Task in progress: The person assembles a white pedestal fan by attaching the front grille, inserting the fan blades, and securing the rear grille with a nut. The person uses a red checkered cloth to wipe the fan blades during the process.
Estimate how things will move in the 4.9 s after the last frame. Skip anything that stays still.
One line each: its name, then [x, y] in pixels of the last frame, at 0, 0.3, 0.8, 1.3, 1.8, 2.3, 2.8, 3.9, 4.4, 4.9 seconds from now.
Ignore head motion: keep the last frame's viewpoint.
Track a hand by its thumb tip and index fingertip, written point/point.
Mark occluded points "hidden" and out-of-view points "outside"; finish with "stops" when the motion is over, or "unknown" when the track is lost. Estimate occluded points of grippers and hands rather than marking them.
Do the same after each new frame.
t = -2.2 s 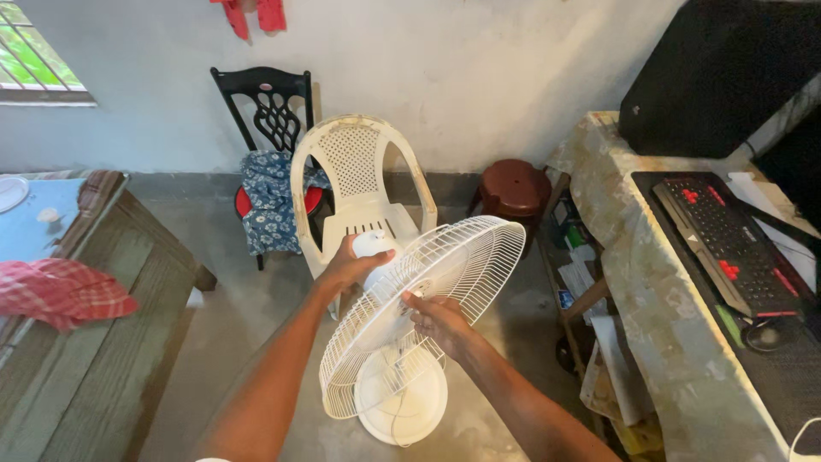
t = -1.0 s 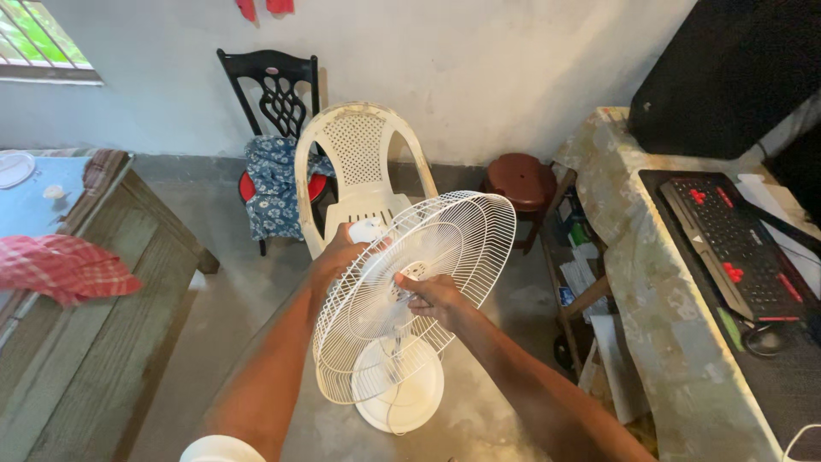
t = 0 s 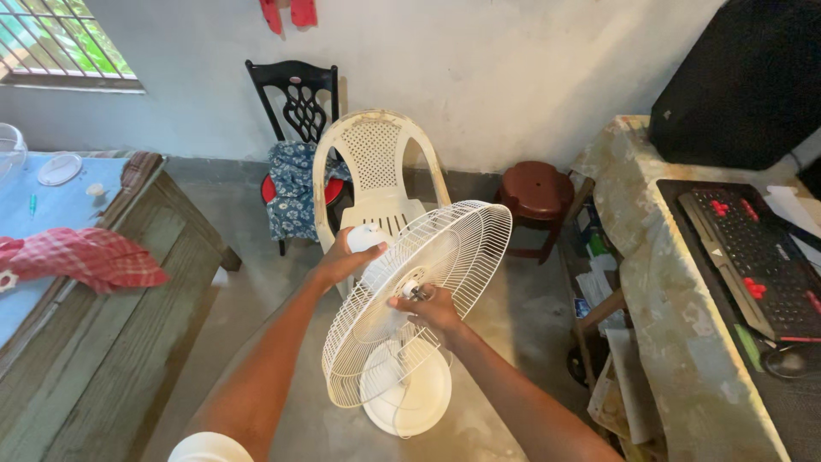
white pedestal fan body: [391, 293] [392, 293] [387, 292] [381, 295] [386, 310] [385, 309] [355, 299] [359, 309] [371, 311] [363, 307]
white wire rear fan grille: [417, 298] [418, 300] [412, 296] [406, 298] [409, 312] [417, 311] [425, 304] [403, 320] stops
left hand: [381, 248]/[358, 232] [380, 249]/[352, 234] [377, 252]/[353, 240] [379, 255]/[351, 237] [383, 269]/[354, 241] [388, 271]/[369, 243] [387, 276]/[361, 246] [369, 289]/[372, 263] [371, 291]/[370, 266] [363, 278]/[365, 256]
right hand: [393, 303]/[402, 293] [386, 304]/[411, 288] [380, 306]/[414, 291] [389, 307]/[405, 294] [399, 311]/[449, 280] [420, 314]/[426, 297] [441, 312]/[446, 301] [445, 310]/[443, 307] [447, 313]/[439, 313] [449, 310]/[436, 314]

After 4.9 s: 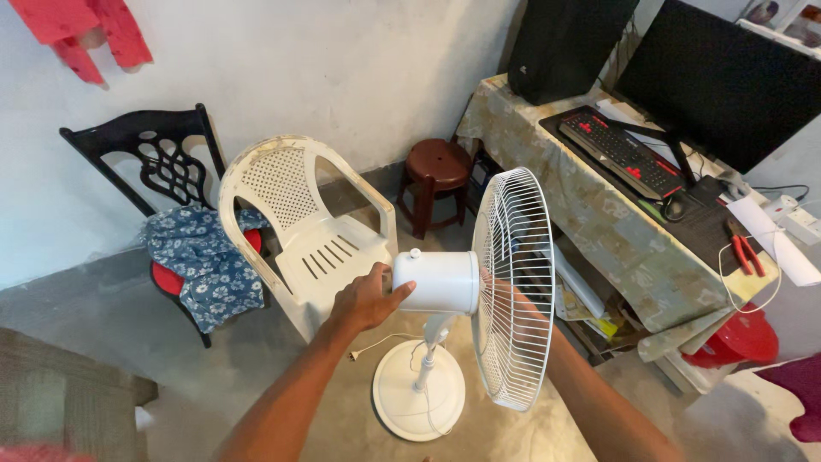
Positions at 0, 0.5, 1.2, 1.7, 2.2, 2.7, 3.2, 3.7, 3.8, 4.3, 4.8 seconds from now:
white pedestal fan body: [439, 311] [464, 313] [464, 313] [464, 313] [464, 313] [464, 313] [464, 313] [464, 313] [464, 313] [464, 313] [485, 284]
white wire rear fan grille: [513, 287] [552, 283] stops
white star-shaped plastic lock nut: hidden hidden outside outside outside outside outside [207, 444] [320, 435] [656, 394] [587, 296]
left hand: [412, 287]/[386, 270] [370, 267]/[351, 259] outside outside outside outside outside [186, 456]/[192, 415] [309, 445]/[309, 409] [663, 419]/[661, 388] [484, 249]/[447, 223]
right hand: [489, 277]/[476, 287] [564, 261]/[555, 251] [73, 147]/[71, 117] outside outside outside outside [247, 420]/[223, 415] [354, 423]/[330, 403] [682, 386]/[650, 366] [568, 284]/[566, 262]

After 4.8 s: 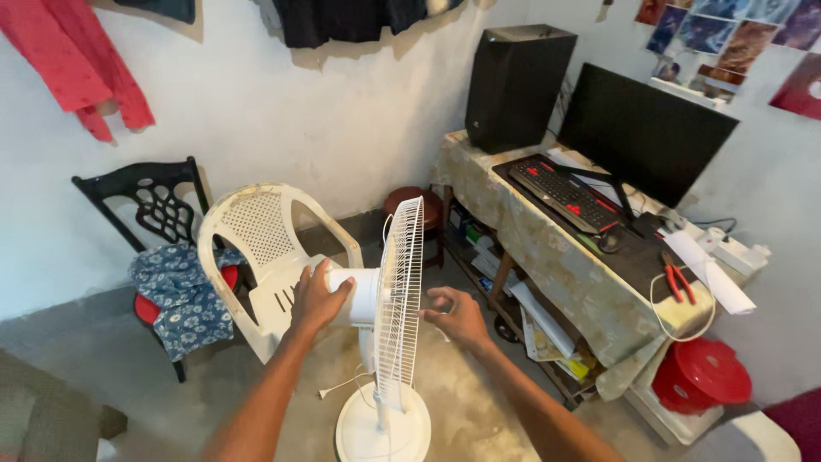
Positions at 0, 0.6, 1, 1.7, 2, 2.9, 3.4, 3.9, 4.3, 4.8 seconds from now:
white pedestal fan body: [366, 318] [340, 316] [339, 319] [379, 319] [377, 326] [374, 329] [374, 327] stops
white wire rear fan grille: [402, 298] [373, 296] [373, 296] [385, 288] [377, 293] [386, 293] [386, 292] [383, 288] stops
white star-shaped plastic lock nut: [444, 329] [362, 296] [362, 296] [385, 309] [393, 314] [400, 282] [410, 287] [393, 289] [383, 290] [384, 294]
left hand: [352, 283]/[325, 260] [329, 288]/[301, 270] [318, 285]/[284, 265] [363, 262]/[351, 219] [348, 249]/[345, 218] [344, 252]/[337, 227] [345, 247]/[335, 219] [347, 260]/[332, 210] [343, 252]/[326, 206] [343, 248]/[335, 221]
right hand: [423, 316]/[432, 297] [356, 314]/[366, 283] [353, 314]/[365, 273] [356, 317]/[369, 268] [358, 293]/[364, 270] [399, 281]/[388, 274] [409, 270]/[387, 277] [383, 285]/[379, 283] [372, 303]/[380, 275] [374, 307]/[378, 278]

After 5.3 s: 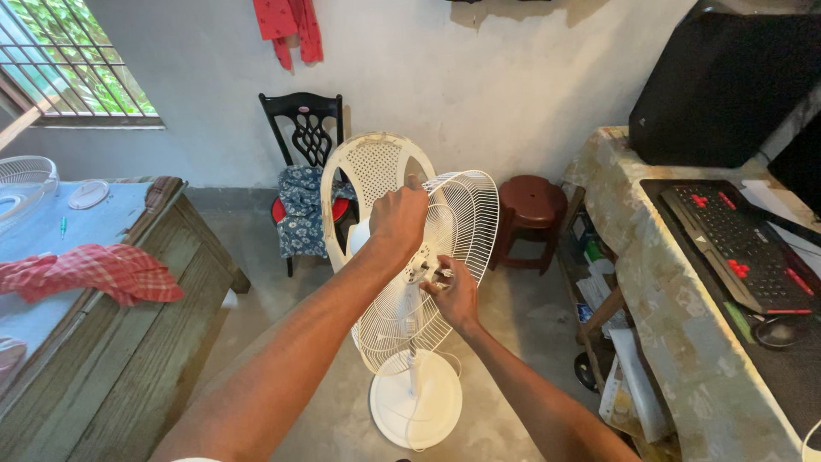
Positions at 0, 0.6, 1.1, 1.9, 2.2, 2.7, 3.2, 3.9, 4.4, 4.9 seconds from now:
white pedestal fan body: [405, 303] [402, 299] [400, 296] [402, 295] [396, 295] [391, 282] [391, 280] [388, 284] [383, 285] [380, 282]
white star-shaped plastic lock nut: [432, 272] [419, 265] [421, 260] [424, 263] [420, 261] [415, 264] [419, 266] [423, 277] stops
left hand: [407, 218]/[405, 177] [408, 219]/[403, 182] [409, 220]/[405, 183] [414, 217]/[410, 181] [409, 218]/[406, 184] [390, 220]/[364, 211] [398, 255]/[371, 225] [389, 238]/[371, 229] [393, 241]/[374, 234] [392, 235]/[382, 223]
right hand: [422, 285]/[439, 256] [415, 277]/[427, 256] [414, 274]/[431, 270] [427, 254]/[426, 280] [408, 278]/[431, 244] [399, 284]/[422, 253] [401, 289]/[427, 247] [405, 303]/[432, 250] [409, 303]/[434, 258] [410, 305]/[434, 246]

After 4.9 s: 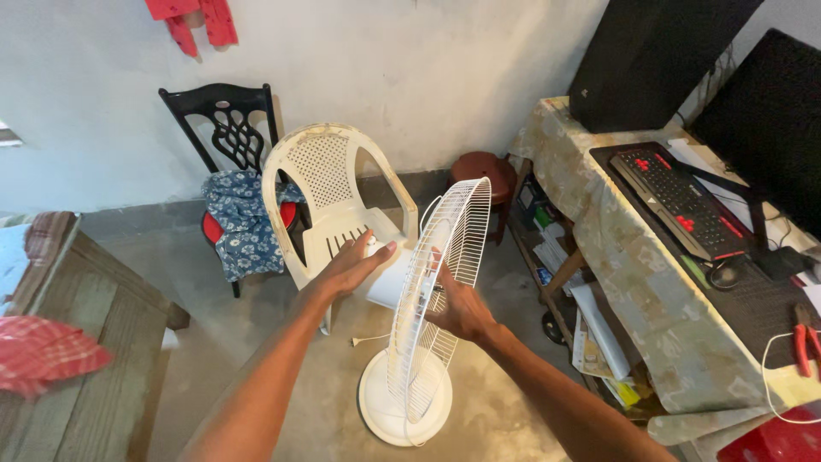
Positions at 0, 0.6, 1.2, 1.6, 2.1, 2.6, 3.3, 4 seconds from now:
white pedestal fan body: [391, 300] [390, 306] [391, 303] [394, 303] [392, 301] [399, 295] [424, 316] [454, 319]
white star-shaped plastic lock nut: [430, 289] [429, 291] [429, 285] [435, 282] [430, 287] [428, 286] [429, 288] [410, 277]
left hand: [391, 246]/[366, 230] [394, 244]/[367, 229] [399, 245]/[369, 229] [402, 257]/[369, 227] [392, 264]/[369, 227] [412, 246]/[395, 221] [429, 263]/[417, 208] [399, 242]/[395, 192]
right hand: [422, 316]/[439, 249] [424, 304]/[437, 275] [431, 263]/[421, 289] [441, 266]/[449, 276] [431, 297]/[436, 271] [426, 297]/[432, 271] [427, 297]/[429, 277] [410, 274]/[420, 289]

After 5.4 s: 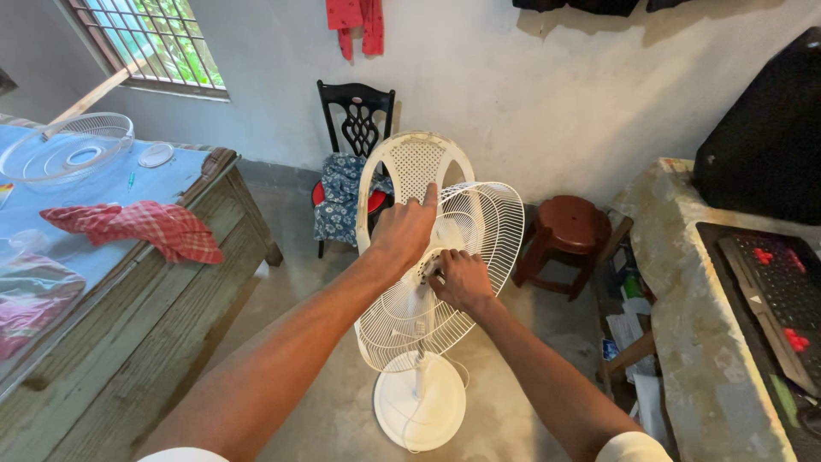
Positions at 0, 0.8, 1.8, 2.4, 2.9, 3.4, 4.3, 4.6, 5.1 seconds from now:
right hand: [431, 282]/[446, 265] [428, 271]/[446, 284] [448, 263]/[431, 289] [430, 279]/[449, 267] [441, 271]/[456, 266] [439, 265]/[440, 275] [431, 280]/[448, 271] [428, 275]/[449, 275] [431, 262]/[438, 282]

